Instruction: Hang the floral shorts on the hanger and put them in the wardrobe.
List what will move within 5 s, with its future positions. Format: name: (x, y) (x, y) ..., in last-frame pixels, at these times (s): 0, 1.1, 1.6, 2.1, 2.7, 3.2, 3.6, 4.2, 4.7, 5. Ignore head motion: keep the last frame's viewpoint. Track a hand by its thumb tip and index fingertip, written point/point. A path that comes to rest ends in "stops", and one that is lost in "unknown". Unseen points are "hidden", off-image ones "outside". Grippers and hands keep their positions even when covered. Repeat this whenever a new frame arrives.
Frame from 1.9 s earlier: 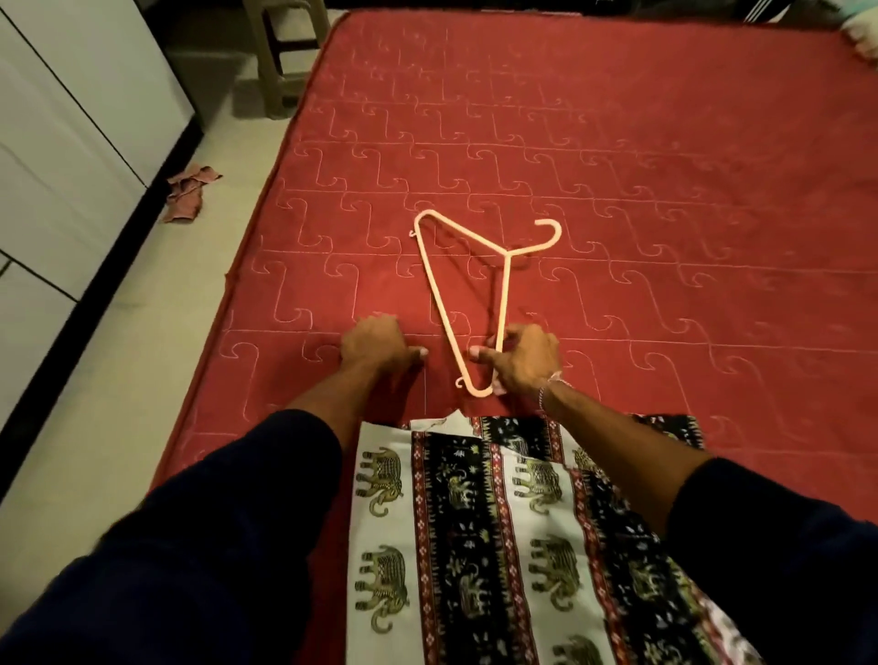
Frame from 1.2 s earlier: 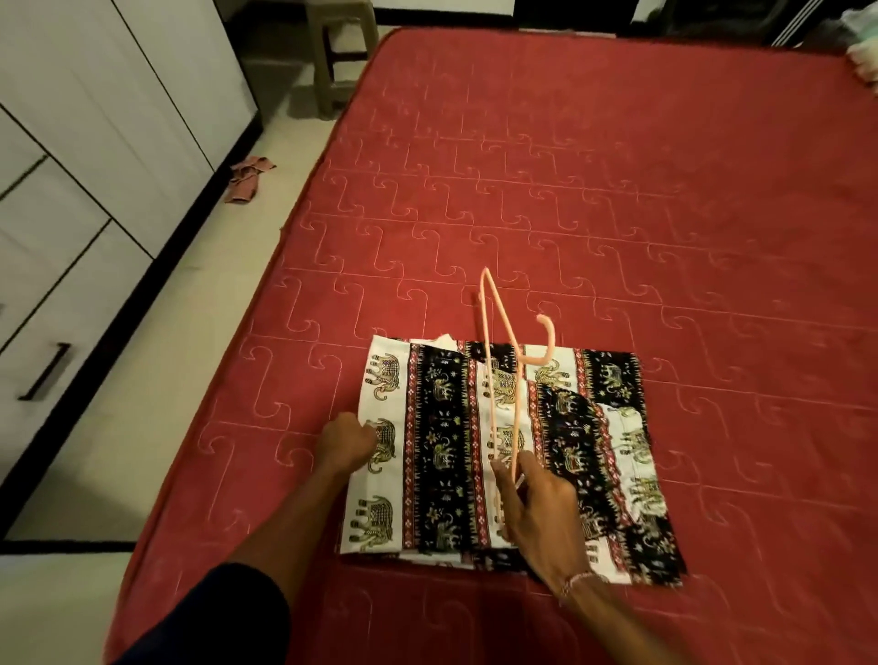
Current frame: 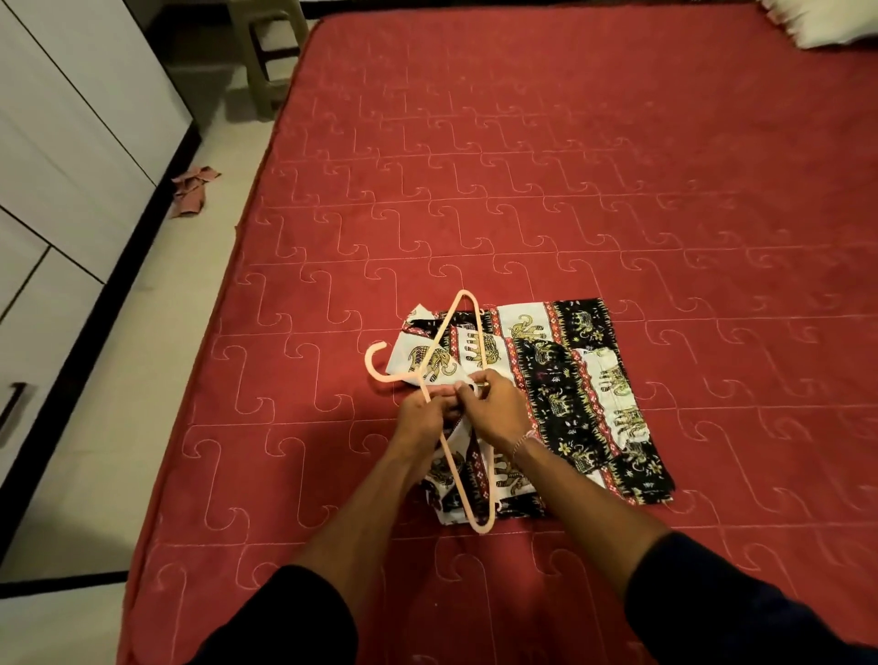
peach plastic hanger: (418, 376) (416, 372) (430, 368) (434, 365) (448, 362) (449, 366) (435, 368) (340, 330) outside hidden
elephant-print shorts: (535, 409) (541, 413) (546, 413) (543, 414) (553, 413) (555, 412) (558, 420) (431, 409) (229, 430) outside
left hand: (446, 402)/(467, 397) (423, 376)/(442, 387) (440, 375)/(451, 382) (446, 372)/(452, 380) (458, 369)/(465, 374) (470, 379)/(470, 385) (450, 397)/(463, 388) (377, 454)/(349, 443) outside unknown
right hand: (460, 380)/(468, 377) (562, 428)/(553, 377) (600, 412)/(579, 362) (601, 359)/(628, 313) (661, 451)/(639, 429) (596, 371)/(603, 354) (477, 314)/(449, 280) (421, 268)/(410, 259) (224, 227)/(273, 237) unknown

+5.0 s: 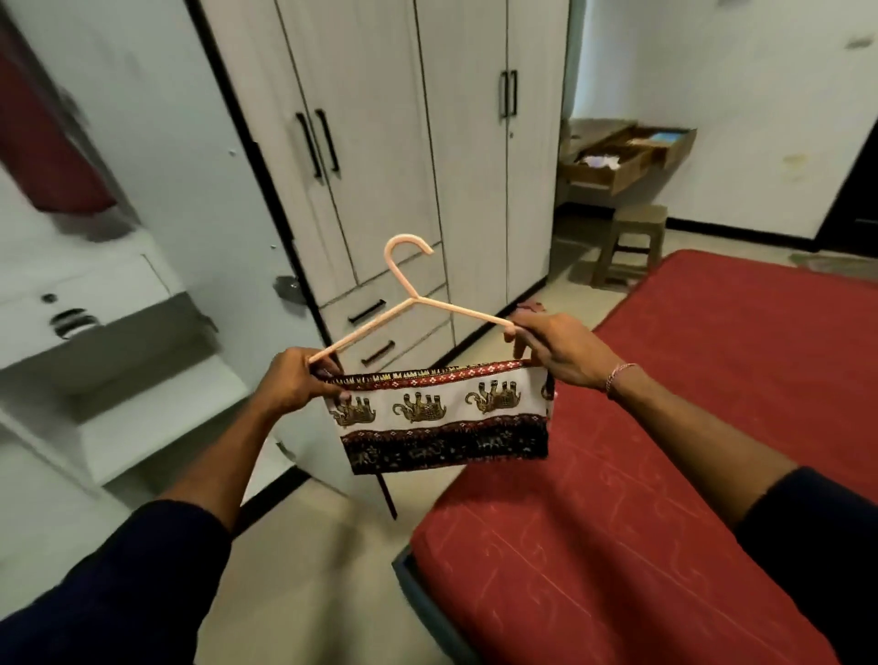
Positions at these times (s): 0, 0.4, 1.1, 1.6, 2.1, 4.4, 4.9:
peach plastic hanger: (416, 299) (181, 168) outside outside outside outside outside
elephant-print shorts: (442, 417) (239, 361) (21, 215) outside outside outside outside
left hand: (346, 403)/(337, 382) (150, 336)/(77, 302) outside outside outside outside outside
right hand: (509, 327)/(508, 339) (290, 227)/(291, 237) outside outside outside outside outside

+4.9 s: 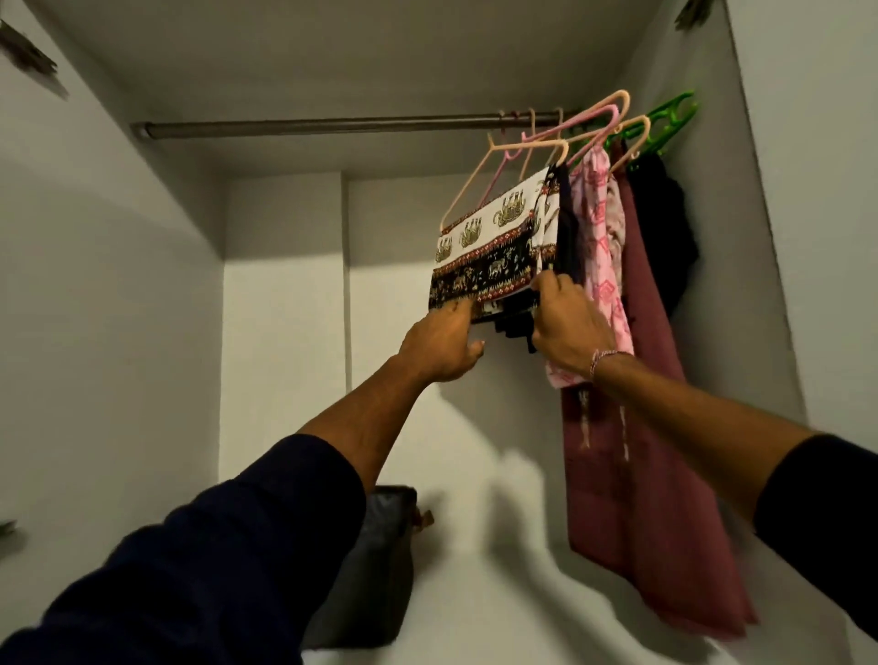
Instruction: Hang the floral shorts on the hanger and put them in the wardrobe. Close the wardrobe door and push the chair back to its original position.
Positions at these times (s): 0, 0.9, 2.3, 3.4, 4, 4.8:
elephant-print shorts: (494, 250) (472, 266) (472, 266) (472, 266) (472, 266) hidden
wardrobe door with paper notice: (823, 233) (823, 233) outside hidden outside outside
left hand: (484, 343)/(469, 313) outside unknown
right hand: (540, 322)/(538, 291) outside unknown

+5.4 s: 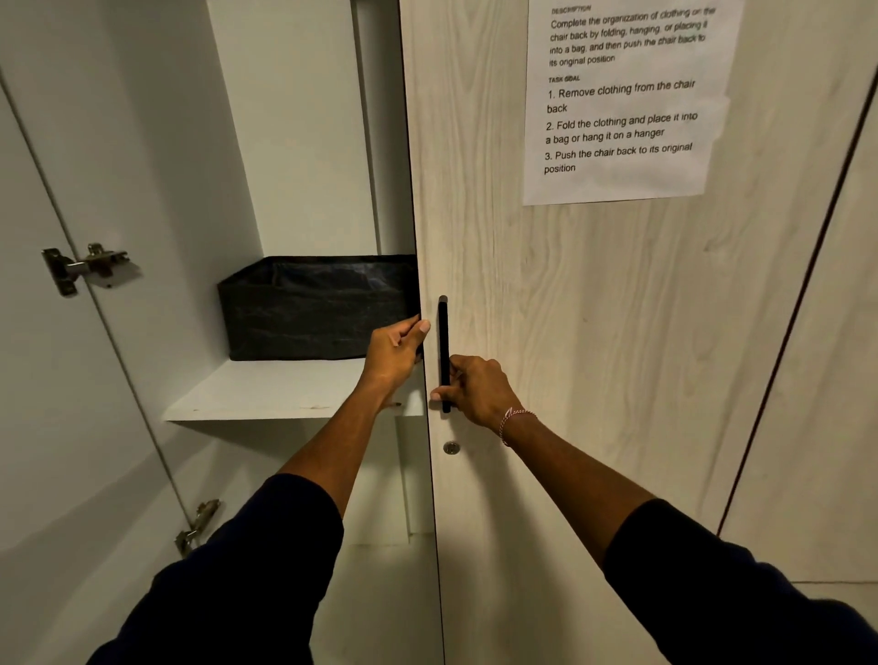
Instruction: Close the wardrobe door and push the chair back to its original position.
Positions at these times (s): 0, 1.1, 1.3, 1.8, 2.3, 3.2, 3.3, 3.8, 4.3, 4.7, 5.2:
plain light-wood wardrobe door: (55, 398) (55, 398) (55, 398) outside outside (143, 377) (151, 358) (208, 329) (222, 310) (215, 307) (205, 296)
left hand: (426, 324)/(426, 319) (260, 522)/(268, 483) (121, 636)/(137, 591) outside outside (79, 603)/(114, 584) (147, 570)/(171, 549) (321, 456)/(325, 452) (376, 404)/(377, 403) (392, 384)/(390, 384) (400, 370)/(396, 371)
right hand: (431, 391)/(442, 382) (327, 536)/(352, 483) (237, 645)/(271, 570) outside outside outside/(190, 650) (217, 647)/(248, 608) (404, 449)/(421, 433) (435, 361)/(449, 348) (443, 367)/(447, 366) (441, 364)/(444, 363)

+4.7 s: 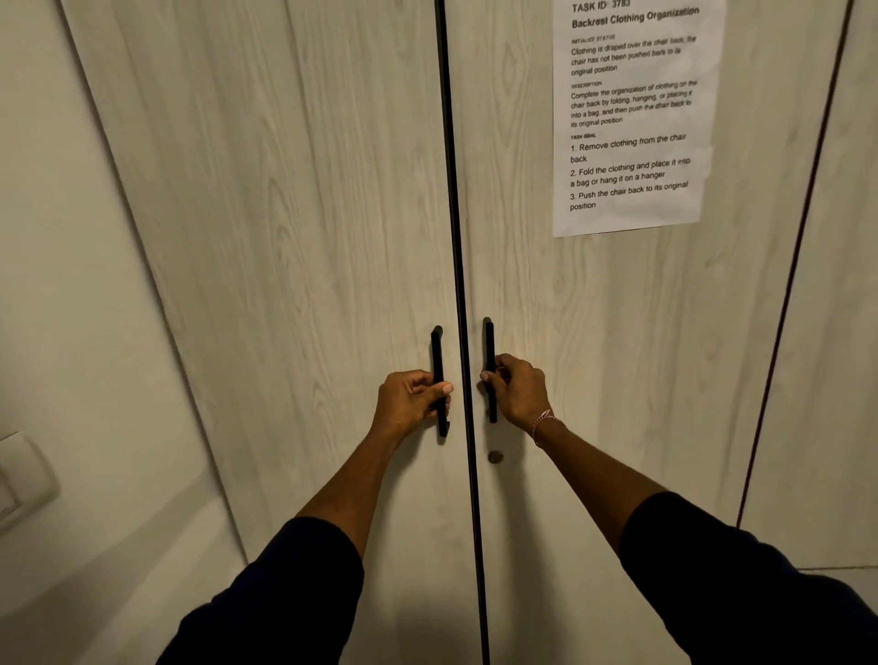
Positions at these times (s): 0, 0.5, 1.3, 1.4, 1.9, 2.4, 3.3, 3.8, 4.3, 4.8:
plain light-wood wardrobe door: (309, 329) (305, 319) (316, 322) (314, 329) (320, 332) (370, 513) (370, 513) (370, 513) hidden hidden
left hand: (448, 387)/(445, 388) (453, 376)/(449, 378) (456, 368)/(452, 369) (457, 367)/(453, 371) (458, 364)/(452, 376) (433, 430)/(428, 399) outside/(228, 604) outside unknown
right hand: (488, 373)/(490, 372) (486, 371)/(487, 370) (482, 364)/(484, 363) (482, 364)/(484, 363) (485, 370)/(486, 364) (472, 436)/(460, 391) (298, 657)/(277, 605) outside unknown

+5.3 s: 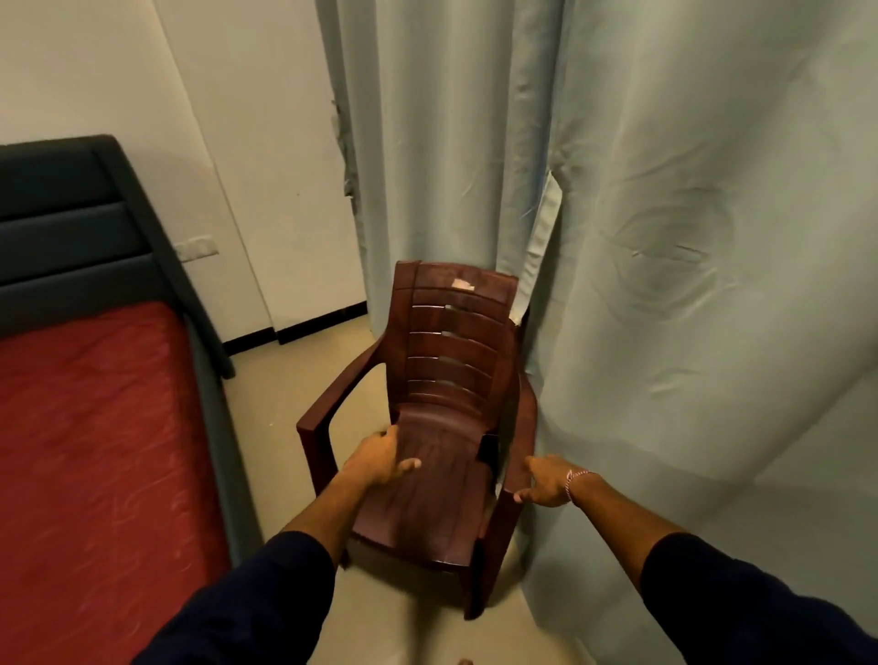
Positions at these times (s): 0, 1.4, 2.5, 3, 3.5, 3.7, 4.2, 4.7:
maroon plastic armchair: (436, 418) (381, 370) (321, 318) (295, 290) (287, 275) (289, 275) (284, 276) (286, 267)
left hand: (419, 460)/(397, 429) (283, 435)/(279, 423) (248, 367)/(240, 347) (232, 335)/(218, 321) (225, 307)/(220, 308) (229, 314)/(214, 302) (231, 323)/(223, 319) (233, 310)/(226, 305)
right hand: (513, 497)/(528, 471) (453, 399)/(469, 369) (408, 325)/(402, 308) (376, 295)/(369, 280) (359, 278)/(356, 265) (356, 286)/(366, 274) (356, 286)/(362, 275) (355, 281)/(362, 266)

